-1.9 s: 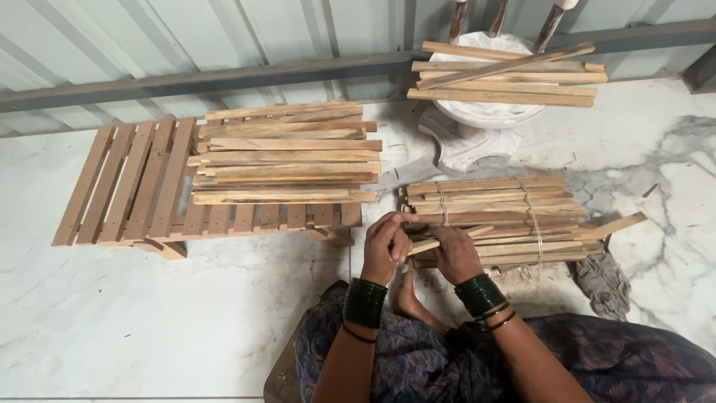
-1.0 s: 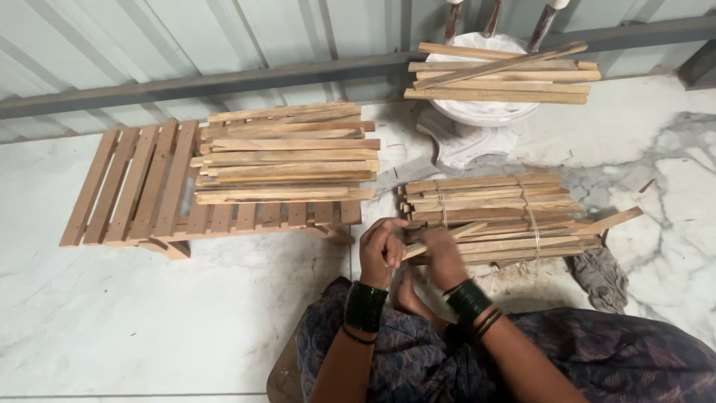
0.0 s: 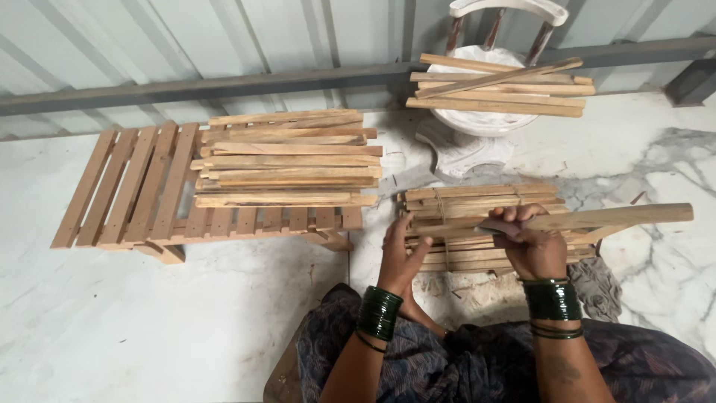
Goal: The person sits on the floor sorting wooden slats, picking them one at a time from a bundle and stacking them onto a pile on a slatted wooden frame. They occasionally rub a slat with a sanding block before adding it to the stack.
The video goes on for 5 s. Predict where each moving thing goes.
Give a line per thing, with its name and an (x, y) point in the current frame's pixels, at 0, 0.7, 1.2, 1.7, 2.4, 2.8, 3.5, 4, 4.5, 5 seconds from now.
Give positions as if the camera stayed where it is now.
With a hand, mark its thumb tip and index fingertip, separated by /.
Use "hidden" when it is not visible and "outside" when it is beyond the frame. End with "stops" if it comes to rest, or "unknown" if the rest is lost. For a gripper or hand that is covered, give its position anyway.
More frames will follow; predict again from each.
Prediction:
pale wooden slat: (537, 224) (424, 233) (426, 235) (416, 241) (407, 237) (413, 235) (438, 234) (378, 157) (314, 171) (312, 170)
reddish-brown sandpaper piece: (500, 227) (467, 260) hidden hidden hidden hidden (399, 196) hidden hidden hidden
left hand: (428, 241)/(411, 214) (390, 229)/(390, 226) (377, 238)/(393, 247) (362, 227)/(384, 251) (348, 222)/(366, 242) (363, 215)/(383, 240) (392, 214)/(398, 199) (482, 259)/(481, 257) (496, 269)/(488, 257) (478, 268)/(477, 267)
right hand: (514, 231)/(524, 221) (483, 278)/(473, 243) (424, 265)/(406, 231) (428, 268)/(408, 235) (440, 256)/(425, 223) (448, 254)/(431, 224) (467, 237)/(462, 222) (446, 163)/(446, 155) (375, 161)/(358, 143) (478, 179)/(452, 157)

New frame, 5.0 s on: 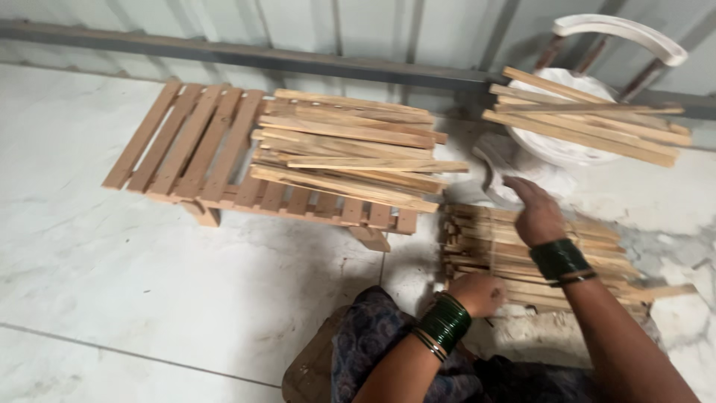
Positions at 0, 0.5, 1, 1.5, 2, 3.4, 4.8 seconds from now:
tan wooden slat: hidden hidden hidden hidden hidden (535, 287) outside
left hand: (508, 298)/(506, 296) (457, 276)/(454, 259) (437, 294)/(419, 265) (434, 293)/(413, 260) (435, 301)/(436, 270) (430, 301)/(443, 273) (460, 290)/(461, 266)
right hand: (529, 208)/(506, 179) (610, 299)/(594, 264) (677, 301)/(675, 271) (600, 291)/(600, 277) (641, 293)/(631, 283) (608, 297)/(613, 283) outside

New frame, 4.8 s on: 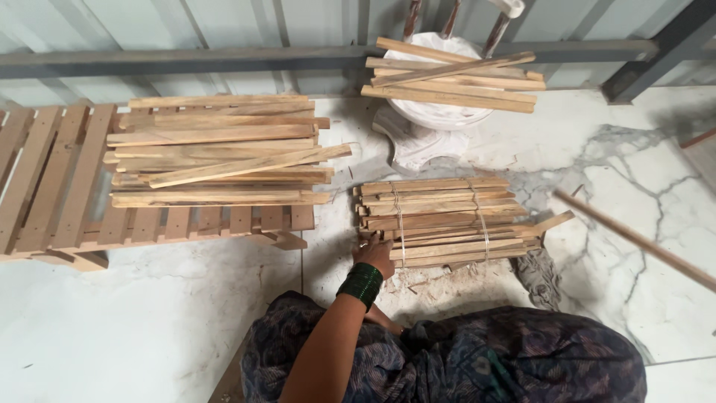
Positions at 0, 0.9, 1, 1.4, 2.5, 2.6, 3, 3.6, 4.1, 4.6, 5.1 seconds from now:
tan wooden slat: (654, 249) (487, 174) (483, 180) (452, 226) (393, 242) (391, 242) (384, 237) (387, 235) (384, 233) (369, 233) (371, 232)
reddish-brown sandpaper piece: hidden hidden hidden (450, 266) (375, 227) (377, 225) hidden hidden hidden hidden (354, 222)
left hand: (394, 262)/(391, 239) (431, 245)/(428, 225) (426, 242)/(424, 226) (406, 252)/(407, 245) (343, 219)/(356, 201) (340, 218)/(352, 201) (321, 210)/(333, 197) (327, 211)/(339, 201) (321, 210)/(331, 199) (307, 208)/(316, 195) (309, 207)/(321, 195)
right hand: (670, 278)/(668, 277) (423, 241)/(408, 242) (416, 248)/(408, 240) (462, 257)/(456, 246) (394, 258)/(381, 225) (405, 258)/(388, 228) (401, 246)/(384, 219) (408, 237)/(394, 215) (424, 239)/(415, 212) (391, 240)/(383, 220) (365, 252)/(354, 225)

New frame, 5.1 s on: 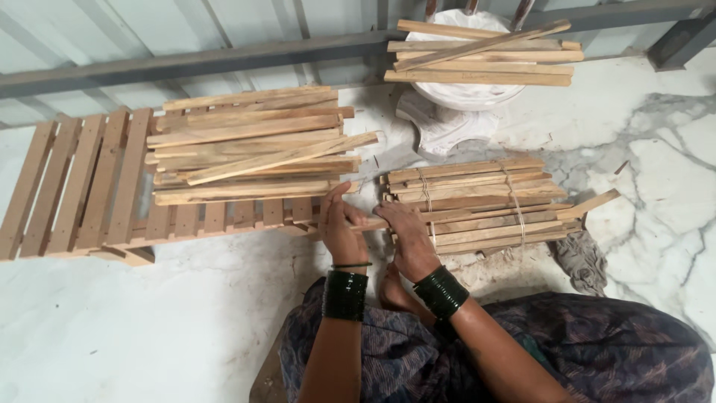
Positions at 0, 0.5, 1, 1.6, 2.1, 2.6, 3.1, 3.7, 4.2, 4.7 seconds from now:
tan wooden slat: (399, 221) (426, 222) (401, 221) (394, 222) (391, 223) (391, 222) (399, 220) (401, 221) (398, 221) (395, 221)
reddish-brown sandpaper piece: (381, 210) hidden hidden hidden hidden (397, 211) (422, 211) hidden hidden (428, 210)
left hand: (336, 198)/(348, 185) (389, 202)/(412, 205) (343, 200)/(369, 207) (328, 200)/(351, 206) (334, 200)/(355, 195) (344, 201)/(336, 181) (348, 199)/(344, 180) (352, 200)/(356, 182) (345, 204)/(354, 188) (339, 204)/(349, 190)
right hand: (394, 240)/(382, 214) (433, 222)/(433, 215) (410, 236)/(395, 211) (406, 230)/(396, 209) (402, 240)/(385, 213) (424, 239)/(398, 213) (434, 230)/(412, 209) (435, 222)/(421, 207) (430, 223)/(417, 205) (426, 222)/(417, 206)

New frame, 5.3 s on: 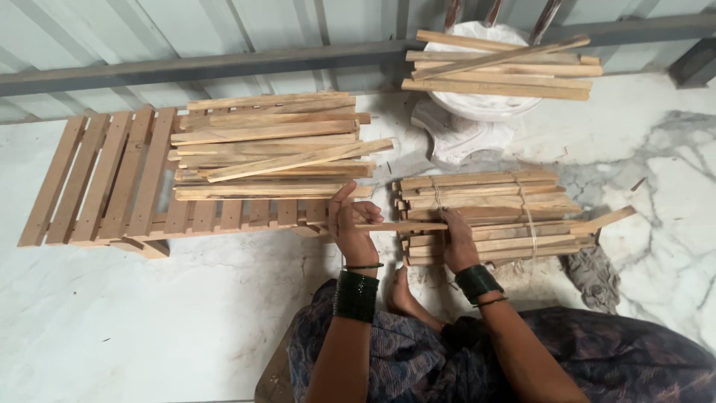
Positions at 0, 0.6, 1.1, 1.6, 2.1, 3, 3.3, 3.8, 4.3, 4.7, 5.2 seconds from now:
tan wooden slat: (407, 226) (405, 223) (396, 223) (389, 223) (394, 220) (403, 231) (414, 256) (410, 231) (404, 232) (394, 229) (398, 228)
reddish-brown sandpaper piece: (442, 215) (442, 214) hidden hidden hidden (427, 224) (433, 223) (442, 222) (449, 224) (454, 226) (464, 231)
left hand: (343, 201)/(354, 185) (328, 197)/(362, 202) (321, 198)/(350, 205) (314, 205)/(333, 200) (346, 200)/(353, 191) (351, 209)/(358, 199) (390, 221)/(397, 227) (346, 216)/(349, 223) (342, 219)/(350, 232) (327, 213)/(336, 224) (325, 209)/(335, 217)
right hand: (446, 231)/(438, 206) (445, 225)/(441, 200) (438, 231)/(429, 206) (411, 239)/(400, 211) (403, 234)/(396, 210) (444, 250)/(429, 219) (435, 283)/(430, 250) (456, 258)/(440, 221) (459, 268)/(437, 228) (463, 259)/(452, 219) (473, 263)/(459, 222)

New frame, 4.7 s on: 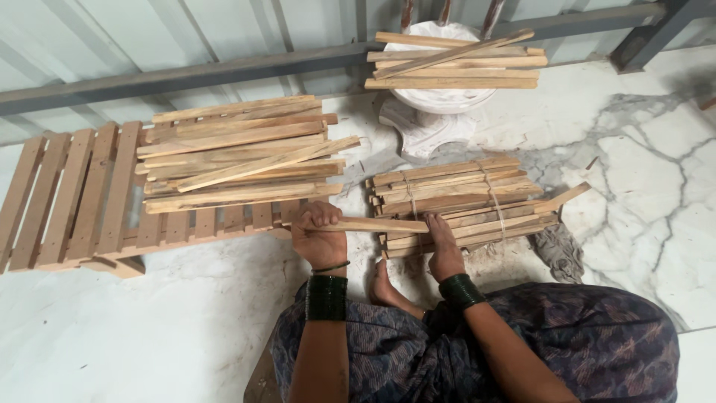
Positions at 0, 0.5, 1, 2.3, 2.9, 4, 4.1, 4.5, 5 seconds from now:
tan wooden slat: (371, 225) (375, 224) (378, 215) (375, 217) (377, 210) (365, 213) (372, 211) (361, 215) (363, 214)
reddish-brown sandpaper piece: (430, 218) (440, 222) (442, 217) (428, 214) (425, 209) (404, 212) (428, 214) (414, 215) (421, 217)
left hand: (304, 215)/(314, 225) (302, 211)/(312, 218) (309, 200)/(324, 200) (336, 208)/(336, 197) (358, 199)/(352, 199) (340, 196)/(343, 195) (343, 195)/(344, 191) (331, 198)/(340, 199) (338, 197)/(340, 195)
right hand: (441, 249)/(428, 211) (451, 252)/(434, 213) (452, 249)/(436, 209) (442, 243)/(431, 211) (438, 229)/(424, 200) (426, 238)/(407, 208) (444, 236)/(431, 204) (435, 243)/(417, 212) (437, 252)/(427, 217)

